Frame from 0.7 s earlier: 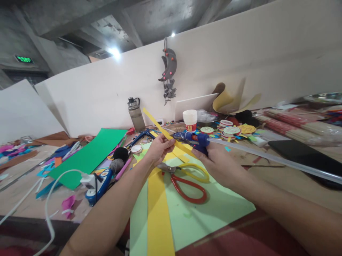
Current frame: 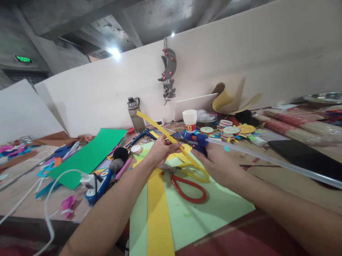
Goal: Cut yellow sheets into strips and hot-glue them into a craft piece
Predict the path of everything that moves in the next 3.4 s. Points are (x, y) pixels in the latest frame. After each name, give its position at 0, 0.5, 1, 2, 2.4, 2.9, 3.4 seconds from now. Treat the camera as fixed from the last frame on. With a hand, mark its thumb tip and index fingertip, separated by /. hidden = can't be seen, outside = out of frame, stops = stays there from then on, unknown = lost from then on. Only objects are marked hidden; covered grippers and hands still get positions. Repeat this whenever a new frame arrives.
left hand: (181, 144)/(175, 137) (184, 146)/(174, 139) (180, 145)/(173, 137) (180, 143)/(173, 137) (182, 144)/(173, 139) (173, 135)/(176, 140) (175, 137)/(174, 139)

